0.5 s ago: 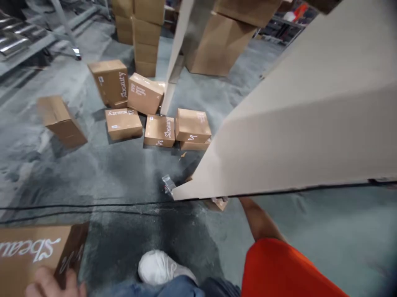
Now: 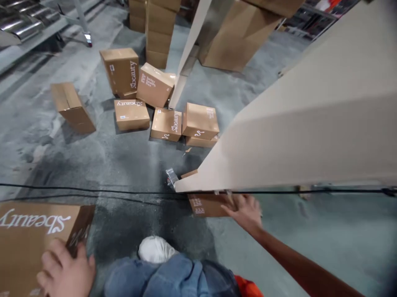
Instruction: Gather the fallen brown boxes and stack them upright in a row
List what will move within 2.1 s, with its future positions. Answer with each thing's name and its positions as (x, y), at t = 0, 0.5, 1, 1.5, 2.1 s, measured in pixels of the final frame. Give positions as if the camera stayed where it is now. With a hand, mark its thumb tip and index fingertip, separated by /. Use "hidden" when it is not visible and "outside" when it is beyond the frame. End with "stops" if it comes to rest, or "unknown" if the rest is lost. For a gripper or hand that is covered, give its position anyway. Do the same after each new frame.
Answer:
brown Sbeauty cardboard box: (210, 202) (239, 217) (124, 273) (39, 240) (34, 220)
left hand: (87, 251)/(79, 248) (86, 253)/(79, 248) (89, 271)/(94, 254) unknown
right hand: (222, 203)/(231, 199) (257, 228)/(245, 206) (194, 296)/(157, 281) (69, 287)/outside (94, 229)/(105, 199)

